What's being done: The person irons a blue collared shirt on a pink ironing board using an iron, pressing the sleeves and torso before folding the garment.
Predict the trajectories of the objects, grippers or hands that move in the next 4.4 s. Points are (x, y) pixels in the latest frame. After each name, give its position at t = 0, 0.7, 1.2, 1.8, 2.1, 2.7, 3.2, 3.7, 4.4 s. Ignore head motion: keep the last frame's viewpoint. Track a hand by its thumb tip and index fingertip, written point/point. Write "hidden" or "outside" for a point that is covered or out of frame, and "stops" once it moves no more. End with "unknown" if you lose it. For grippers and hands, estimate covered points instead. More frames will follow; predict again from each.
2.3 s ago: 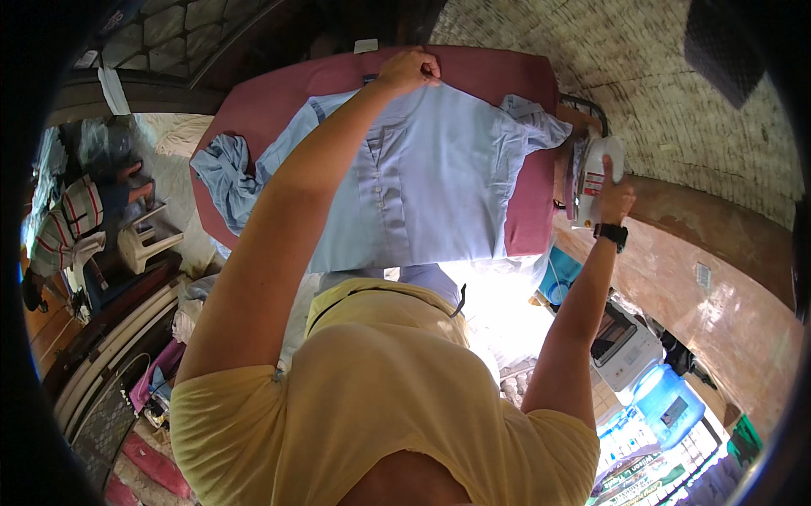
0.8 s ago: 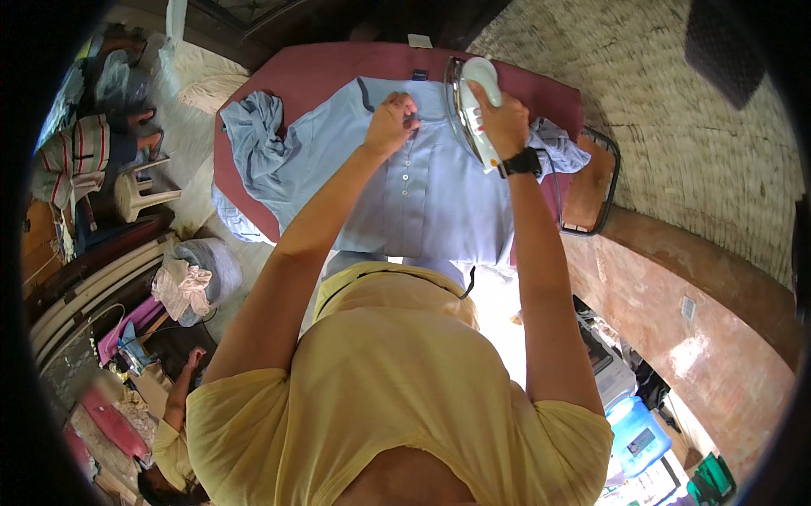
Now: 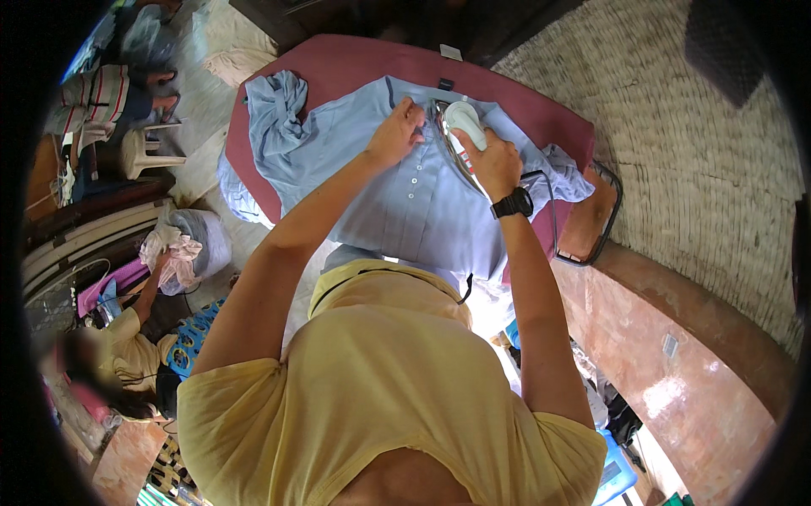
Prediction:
white clothes iron: (465, 147) (427, 136) (412, 115) (390, 132) (358, 148) (355, 122) (345, 143) (461, 230) (480, 242)
light blue buttoned shirt: (412, 183) (403, 182) (404, 181) (399, 193) (413, 169) (396, 177) (411, 167) (404, 180) (428, 182)
left hand: (422, 134)/(422, 123) (389, 81)/(386, 71) (347, 98)/(338, 94) (341, 96)/(329, 95) (342, 96)/(331, 95) (338, 95)/(339, 94) (338, 84)/(339, 87) (432, 121)/(440, 109) (528, 150)/(534, 140)
right hand: (456, 134)/(481, 133) (416, 134)/(441, 127) (397, 109)/(429, 108) (374, 100)/(393, 124) (352, 122)/(371, 135) (354, 94)/(366, 102) (335, 116)/(354, 125) (463, 223)/(469, 224) (479, 238)/(486, 246)

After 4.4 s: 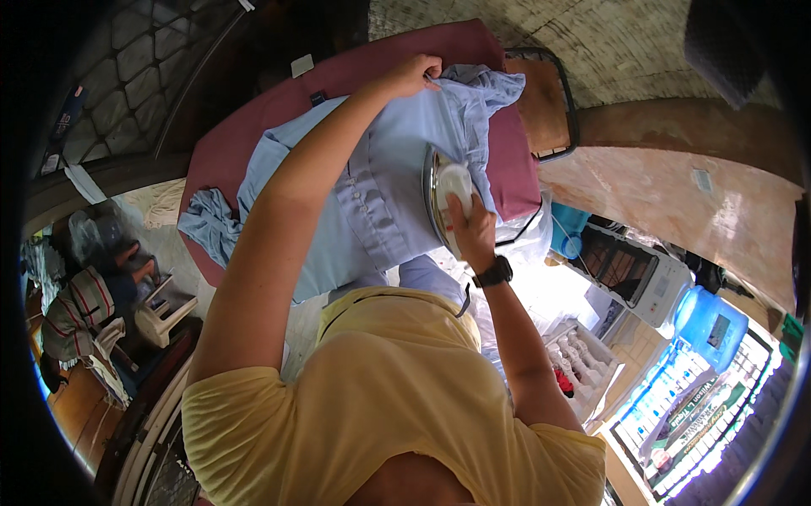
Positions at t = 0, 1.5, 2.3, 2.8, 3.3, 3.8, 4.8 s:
white clothes iron: (452, 202) (302, 252) (295, 263) (314, 289) (290, 305) (299, 295) (310, 237)
light blue buttoned shirt: (374, 183) (366, 179) (370, 170) (360, 178) (365, 168) stops
left hand: (436, 88)/(433, 76) (243, 206)/(239, 195) (292, 279)/(287, 281) (276, 294)/(266, 273) (226, 291)/(220, 286) (270, 275)/(263, 258) (283, 260)/(272, 243)
right hand: (448, 201)/(461, 201) (292, 237)/(316, 233) (288, 237)/(311, 233) (316, 304)/(338, 286) (288, 325)/(304, 302) (297, 280)/(319, 278) (311, 202)/(335, 209)

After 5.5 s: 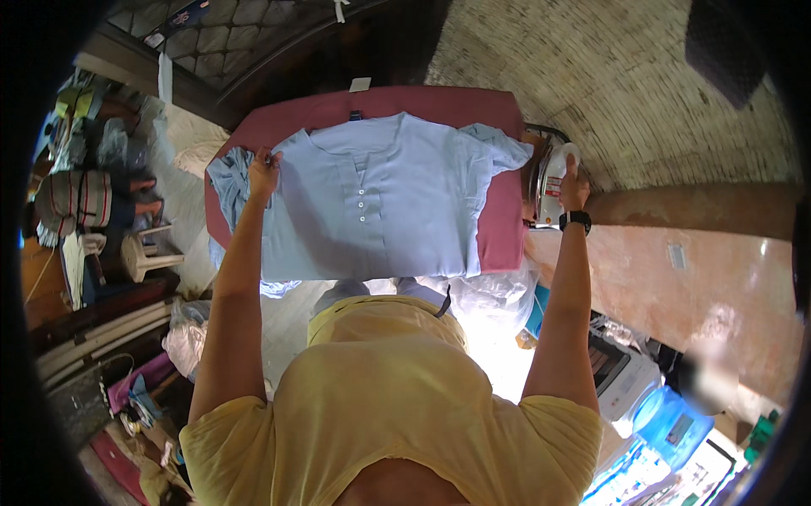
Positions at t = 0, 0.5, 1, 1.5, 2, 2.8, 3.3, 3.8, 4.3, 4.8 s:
light blue buttoned shirt: (380, 196) (365, 212) (322, 197) (320, 200) stops
left hand: (278, 154)/(272, 154) (241, 169)/(240, 171) (158, 183)/(155, 188) (382, 235)/(398, 224) (376, 191)/(381, 183) (378, 151)/(376, 133) (398, 142)/(397, 125) (403, 124)/(400, 119) (406, 129)/(407, 121) (416, 153)/(411, 135)
right hand: (571, 154)/(569, 175) (547, 149)/(571, 150) (469, 123)/(481, 110) (469, 138)/(481, 138) (490, 140)/(499, 129) (391, 167)/(393, 145) (431, 173)/(443, 167) (434, 192)/(438, 196) (446, 193)/(452, 181) (438, 172)/(445, 155)

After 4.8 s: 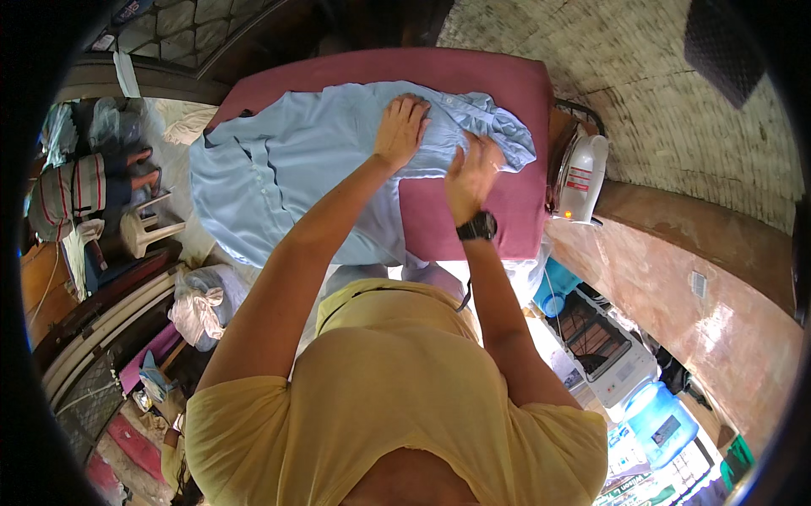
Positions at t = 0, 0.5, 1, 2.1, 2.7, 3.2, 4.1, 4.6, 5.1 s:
white clothes iron: (580, 177) (580, 177) (580, 177) (582, 180) (403, 134) (388, 134) (356, 109) (363, 119) (419, 192)
light blue buttoned shirt: (323, 171) (320, 172) (332, 175) (316, 170) (325, 177) (326, 179) (323, 178) (309, 183) (322, 182)
left hand: (432, 124)/(428, 104) (437, 131)/(435, 99) (362, 90)/(353, 79) (428, 110)/(426, 85) (346, 84)/(335, 77) (341, 83)/(330, 78) (322, 85)/(316, 75) (400, 205)/(397, 178) (327, 99)/(320, 87)
right hand: (457, 149)/(466, 132) (460, 98)/(462, 89) (416, 137)/(418, 108) (595, 150)/(605, 166) (400, 122)/(437, 119) (388, 126)/(420, 121) (351, 92)/(387, 91) (355, 104)/(390, 100) (419, 191)/(443, 173)

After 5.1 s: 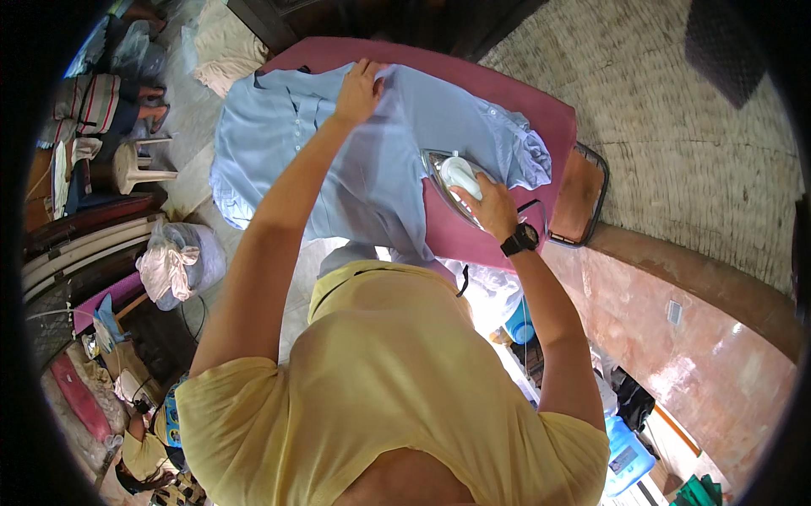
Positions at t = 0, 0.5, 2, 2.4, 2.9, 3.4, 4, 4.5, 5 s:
white clothes iron: (459, 185) (423, 126) (471, 124) (429, 110) (434, 135) (466, 176) (450, 101) (442, 127) (413, 79)
left hand: (385, 83)/(380, 71) (389, 63)/(383, 66) (397, 71)/(384, 63) (393, 62)/(381, 67) (384, 43)/(377, 58) (386, 44)/(377, 51) (389, 48)/(377, 51) (383, 50)/(374, 55) (370, 53)/(376, 52)
right hand: (452, 187)/(474, 178) (417, 113)/(442, 118) (468, 109)/(487, 120) (419, 103)/(441, 105) (429, 128)/(447, 128) (469, 167)/(488, 176) (443, 87)/(465, 96) (431, 115)/(450, 118) (404, 65)/(425, 74)

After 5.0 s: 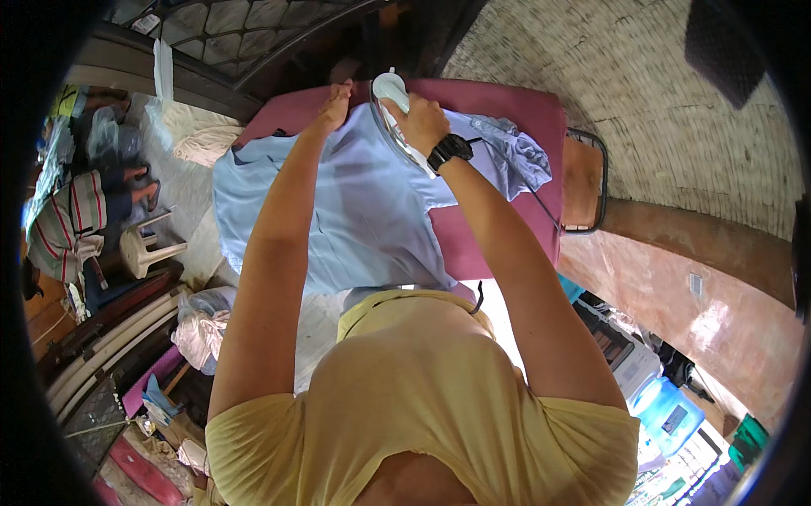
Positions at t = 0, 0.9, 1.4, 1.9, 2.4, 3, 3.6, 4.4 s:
white clothes iron: (398, 116) (461, 157) (436, 167) (409, 126) (409, 137) (458, 132) (521, 176) (587, 193)
light blue buttoned shirt: (348, 202) (353, 198) (353, 195) (357, 200) (349, 201) (350, 197) (348, 195) (332, 216)
left hand: (347, 89)/(353, 85) (358, 90)/(352, 88) (353, 88)/(351, 86) (363, 87)/(363, 85) (354, 87)/(354, 89) (346, 87)/(348, 92) (358, 111)/(348, 97) (352, 206)/(344, 212)
right hand: (384, 106)/(408, 107) (448, 145)/(471, 145) (430, 167)/(448, 159) (398, 113)/(419, 115) (401, 129)/(422, 132) (450, 120)/(469, 126) (529, 150)/(530, 165) (597, 166)/(600, 178)

